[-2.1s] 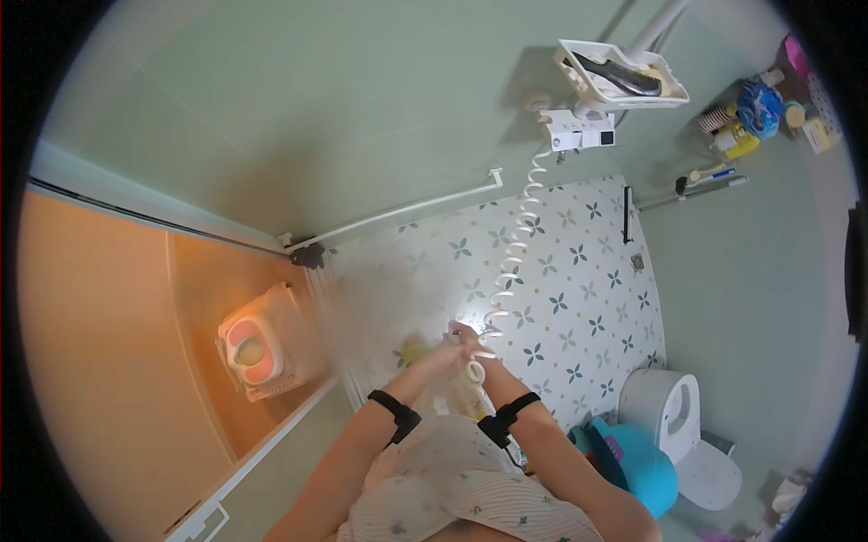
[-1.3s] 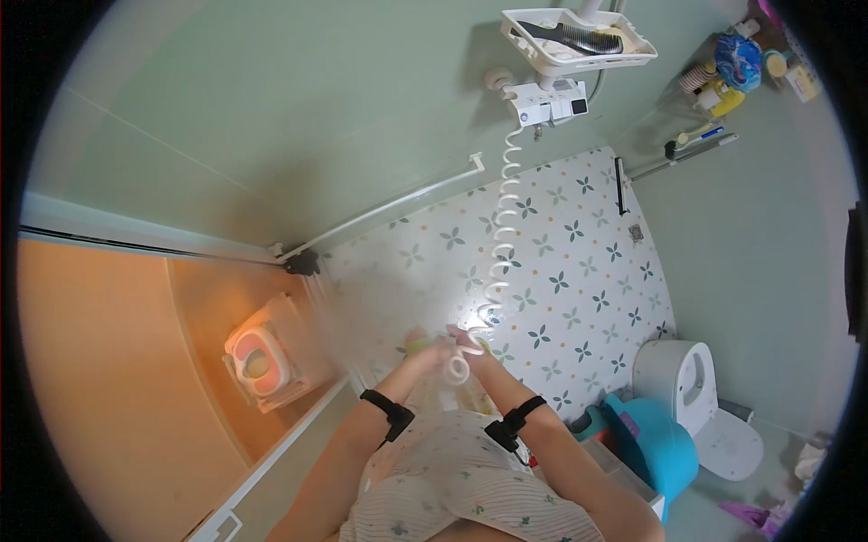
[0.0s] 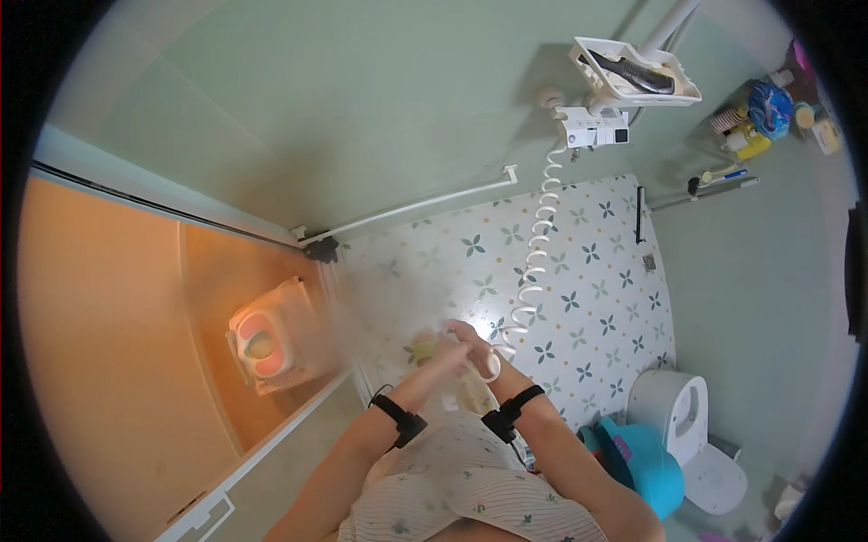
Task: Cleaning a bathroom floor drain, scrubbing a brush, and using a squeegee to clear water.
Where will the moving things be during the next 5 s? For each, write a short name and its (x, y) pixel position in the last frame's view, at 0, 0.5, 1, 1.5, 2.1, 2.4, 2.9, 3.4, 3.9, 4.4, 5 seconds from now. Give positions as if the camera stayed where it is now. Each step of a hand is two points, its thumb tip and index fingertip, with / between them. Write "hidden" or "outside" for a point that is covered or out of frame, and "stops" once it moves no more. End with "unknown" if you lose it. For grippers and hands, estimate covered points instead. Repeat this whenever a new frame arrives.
handheld sprayer with coiled white hose: (452, 337) (479, 325) (504, 340) (499, 353) (518, 351) (521, 352) (522, 350) (518, 354) (533, 353) (526, 342) (464, 325)
left hand: (467, 345)/(465, 349) (485, 345)/(475, 336) (518, 351)/(515, 348) (497, 370)/(494, 366) (522, 366)/(520, 362) (526, 368)/(523, 363) (521, 367)/(519, 362) (525, 375)/(522, 375) (536, 373)/(538, 366) (526, 362)/(524, 360) (474, 337)/(477, 337)
right hand: (448, 323)/(443, 325) (473, 313)/(467, 318) (506, 323)/(501, 326) (500, 338)/(492, 340) (522, 337)/(510, 338) (533, 334)/(521, 339) (529, 329)/(522, 328) (525, 340)/(512, 340) (545, 335)/(537, 332) (535, 326)/(524, 326) (466, 313)/(460, 323)

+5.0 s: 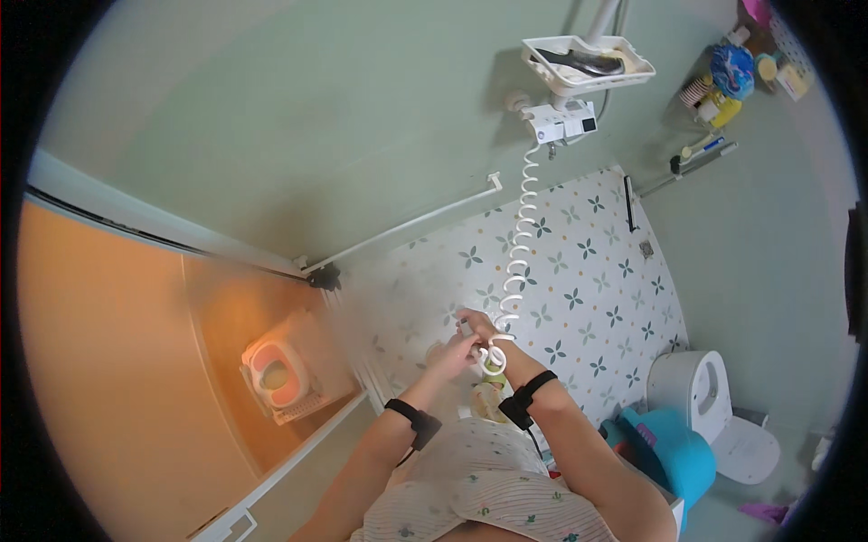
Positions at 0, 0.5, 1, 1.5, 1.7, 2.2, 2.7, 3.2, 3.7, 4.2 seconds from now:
handheld sprayer with coiled white hose: (465, 329) (498, 314) (516, 310) (562, 306) (586, 305) (556, 313) (531, 313) (538, 300) (488, 300) (473, 333)
left hand: (475, 339)/(479, 339) (505, 325)/(509, 321) (521, 324)/(527, 327) (570, 311)/(575, 317) (592, 309)/(593, 316) (564, 332)/(564, 324) (544, 317)/(549, 319) (548, 306)/(554, 308) (487, 285)/(487, 290) (475, 325)/(480, 322)
right hand: (465, 319)/(461, 329) (498, 295)/(492, 298) (513, 295)/(512, 290) (558, 287)/(550, 296) (578, 283)/(571, 290) (557, 299)/(553, 306) (518, 299)/(514, 312) (531, 278)/(521, 294) (627, 250)/(635, 242) (730, 162)/(727, 150)

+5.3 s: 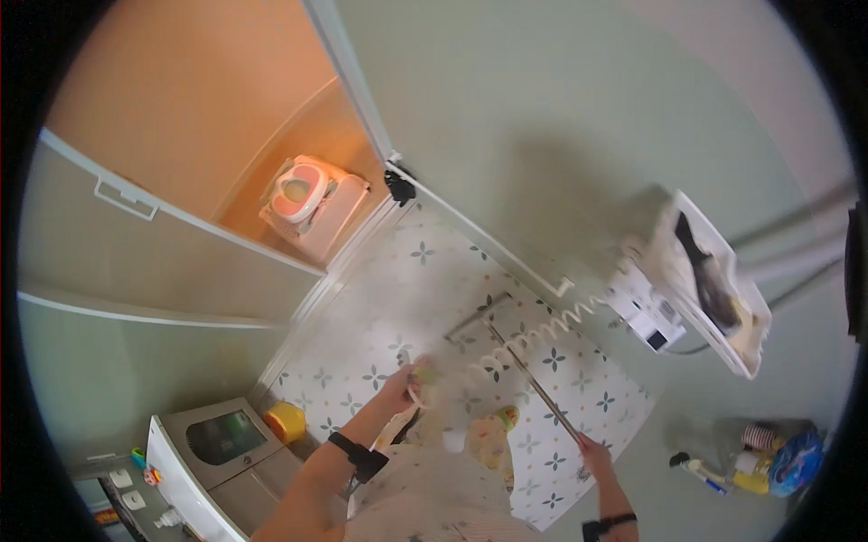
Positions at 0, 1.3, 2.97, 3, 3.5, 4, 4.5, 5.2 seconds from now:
handheld sprayer with coiled white hose: (411, 377) (406, 381) (433, 395) (445, 396) (469, 413) (490, 421) (453, 435) (453, 441)
long-handled floor squeegee: (528, 377) (449, 282) (492, 303) (507, 302) (598, 425) (645, 467) (511, 378) (615, 478)
left hand: (414, 364)/(412, 373) (418, 367)/(419, 372) (429, 383)/(430, 392) (428, 385)/(429, 393) (476, 410)/(480, 416) (497, 409)/(500, 414) (468, 422)/(468, 427) (453, 430)/(449, 439)
right hand: (580, 444)/(580, 434) (496, 328)/(493, 320) (508, 352)/(503, 341) (512, 357)/(509, 345) (630, 487)/(629, 479) (654, 523)/(651, 521) (537, 430)/(535, 428) (634, 523)/(635, 516)

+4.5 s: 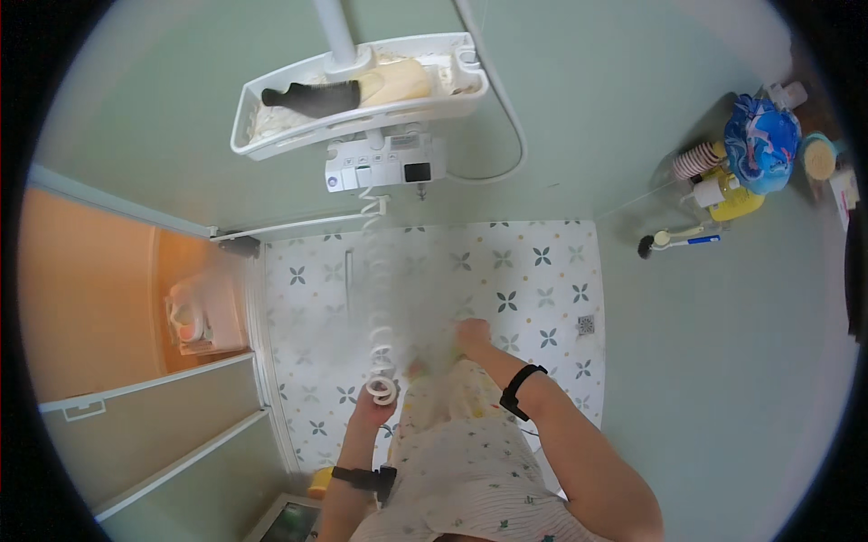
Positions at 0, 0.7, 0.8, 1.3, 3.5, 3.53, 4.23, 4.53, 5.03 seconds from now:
handheld sprayer with coiled white hose: (378, 390) (380, 395) (381, 399) (400, 414) (480, 361) (483, 359) (486, 342) (474, 332) (441, 329)
long-handled floor squeegee: (407, 308) (598, 313) (618, 309) (549, 310) (637, 303) (640, 305) (608, 291) (604, 347) (586, 372)
left hand: (380, 371)/(387, 375) (371, 386)/(375, 396) (373, 390)/(377, 399) (390, 403)/(393, 409) (478, 360)/(492, 360) (480, 357)/(495, 358) (489, 337)/(505, 342) (477, 328)/(493, 336) (439, 324)/(450, 334)
right hand: (468, 331)/(467, 330) (655, 338)/(651, 330) (672, 337)/(670, 331) (617, 336)/(609, 330) (672, 350)/(668, 340) (674, 353)/(670, 343) (612, 348)/(614, 338) (609, 410)/(610, 404) (591, 442)/(592, 438)

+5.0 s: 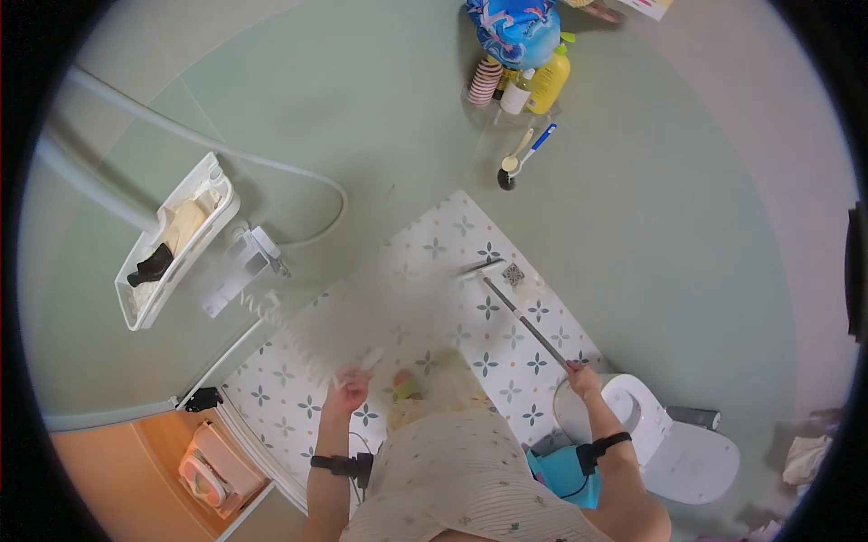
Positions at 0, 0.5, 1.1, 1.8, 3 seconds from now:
handheld sprayer with coiled white hose: (361, 369) (361, 387) (346, 430) (283, 399) (329, 360)
long-handled floor squeegee: (519, 316) (518, 398) (510, 451) (406, 497) (476, 424)
left hand: (355, 366)/(372, 367) (356, 382)/(356, 385) (344, 424)/(357, 422) (275, 397)/(289, 395) (315, 354)/(327, 356)
right hand: (569, 366)/(570, 362) (544, 461)/(544, 457) (522, 514)/(524, 508) outside (455, 500)/(459, 497)

